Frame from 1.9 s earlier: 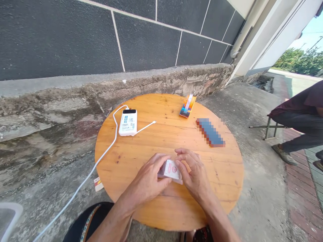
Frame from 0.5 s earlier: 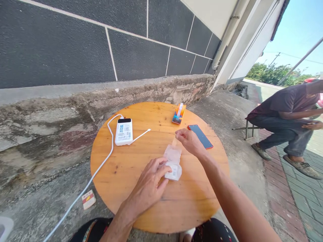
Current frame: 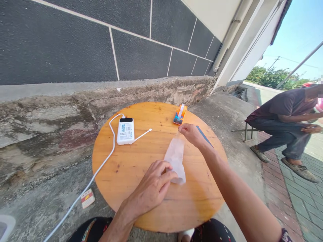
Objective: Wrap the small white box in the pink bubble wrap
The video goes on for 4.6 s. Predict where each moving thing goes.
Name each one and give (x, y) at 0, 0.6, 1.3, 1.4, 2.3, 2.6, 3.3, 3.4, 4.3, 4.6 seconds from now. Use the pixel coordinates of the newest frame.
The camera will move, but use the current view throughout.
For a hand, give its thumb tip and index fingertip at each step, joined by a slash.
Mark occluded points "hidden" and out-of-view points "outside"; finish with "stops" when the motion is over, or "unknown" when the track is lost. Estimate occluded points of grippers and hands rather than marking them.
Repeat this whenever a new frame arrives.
small white box with red logo: (175, 174) (175, 173) (175, 173) (175, 173) (175, 173) (175, 173) (175, 173) (175, 173) (173, 167) (205, 165)
pink bubble wrap sheet: (175, 161) (176, 164) (176, 165) (174, 163) (169, 179) (167, 170) stops
left hand: (166, 180)/(177, 179) (169, 184)/(177, 178) (150, 169)/(147, 177) (145, 168)/(142, 175) (160, 182)/(157, 191) (159, 183)/(165, 171) (158, 190)/(160, 167) (159, 190)/(160, 166) (158, 188)/(158, 161) (157, 188)/(158, 161)
right hand: (180, 130)/(180, 133) (183, 128)/(182, 131) (199, 172)/(197, 175) (203, 170)/(201, 173) (188, 219)/(188, 229) (195, 189)/(188, 177) (187, 185)/(185, 169) (187, 184)/(185, 168) (178, 175)/(175, 158) (206, 171)/(206, 159)

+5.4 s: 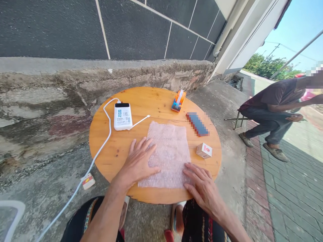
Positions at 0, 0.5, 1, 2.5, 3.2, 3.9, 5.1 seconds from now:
left hand: (158, 169)/(157, 146) (158, 168)/(157, 146) (157, 164)/(157, 145) (165, 168)/(165, 149) (160, 175)/(164, 150) (159, 158)/(163, 149) (157, 155)/(160, 150)
right hand: (187, 184)/(182, 174) (167, 162)/(165, 149) (173, 160)/(173, 149) (179, 173)/(177, 159) (185, 176)/(183, 161) (182, 173)/(178, 163) (207, 156)/(210, 146)

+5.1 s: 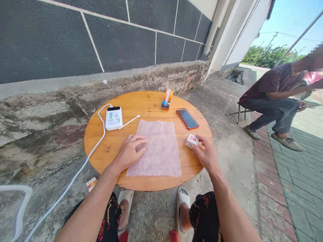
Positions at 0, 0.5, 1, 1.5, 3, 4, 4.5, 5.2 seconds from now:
small white box with red logo: (192, 141) (161, 141) (156, 143) (156, 143) (154, 153) stops
left hand: (143, 148)/(147, 143) (144, 148)/(148, 143) (144, 149)/(148, 143) (143, 149)/(148, 143) (150, 166)/(156, 151) (145, 159)/(144, 161) (148, 152)/(149, 154) (150, 151)/(149, 146)
right hand: (192, 145)/(195, 136) (165, 147)/(162, 136) (161, 148)/(157, 138) (161, 148)/(156, 138) (168, 160)/(164, 162) (172, 160)/(175, 166) (173, 152)/(178, 159) (169, 161)/(164, 159)

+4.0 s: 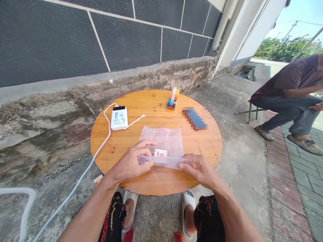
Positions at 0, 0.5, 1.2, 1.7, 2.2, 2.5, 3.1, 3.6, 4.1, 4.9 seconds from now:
left hand: (151, 162)/(149, 165) (154, 155)/(155, 157) (156, 153)/(155, 148) (152, 153)/(154, 147) (151, 151)/(153, 148) (145, 153)/(147, 151) (134, 160)/(133, 165) (143, 154)/(140, 164) (145, 155)/(129, 146) (149, 156)/(148, 159)
right hand: (179, 164)/(182, 171) (180, 155)/(186, 163) (176, 166)/(171, 164) (162, 164)/(156, 158) (161, 164)/(157, 158) stops

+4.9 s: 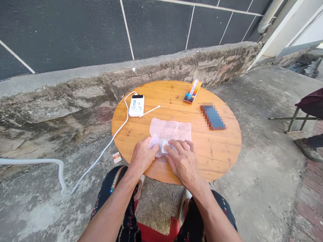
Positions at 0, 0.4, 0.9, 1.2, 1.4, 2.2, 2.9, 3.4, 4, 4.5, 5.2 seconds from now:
pink bubble wrap sheet: (170, 138) (170, 138) (171, 138) (171, 138) (172, 138) (175, 137) (175, 137) (175, 138) stops
left hand: (158, 145)/(156, 148) (159, 145)/(159, 146) (160, 145)/(160, 148) (160, 143)/(161, 147) (163, 142)/(163, 146) (164, 150)/(168, 146) (167, 151)/(171, 155) unknown
right hand: (169, 153)/(165, 148) (169, 153)/(165, 148) (169, 153)/(164, 148) (169, 153)/(164, 147) (169, 153)/(164, 146) (171, 152)/(168, 141) (171, 153)/(169, 139) (178, 155)/(175, 138) (201, 169)/(201, 164) (191, 158)/(189, 158) (188, 153)/(190, 162)

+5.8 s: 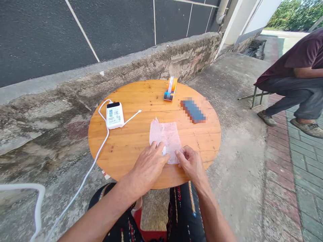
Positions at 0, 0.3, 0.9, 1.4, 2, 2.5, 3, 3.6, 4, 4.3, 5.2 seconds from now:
pink bubble wrap sheet: (166, 142) (165, 142) (158, 141) (157, 140) (156, 140) (158, 140) stops
left hand: (162, 159)/(165, 164) (162, 160)/(167, 162) (157, 157)/(162, 159) (155, 159)/(160, 161) (155, 157)/(160, 158) (154, 156)/(160, 158) (156, 156)/(162, 158) (154, 156)/(162, 158) (155, 156)/(161, 158) (160, 156)/(162, 159) (160, 155)/(163, 158)
right hand: (176, 151)/(180, 158) (173, 149)/(176, 156) (165, 151)/(165, 154) (162, 157)/(158, 155) (163, 158)/(158, 155) (163, 158)/(156, 153) (168, 154)/(163, 146) (171, 147)/(164, 146) (170, 148)/(165, 147) (166, 137)/(166, 143) (161, 138)/(163, 141)

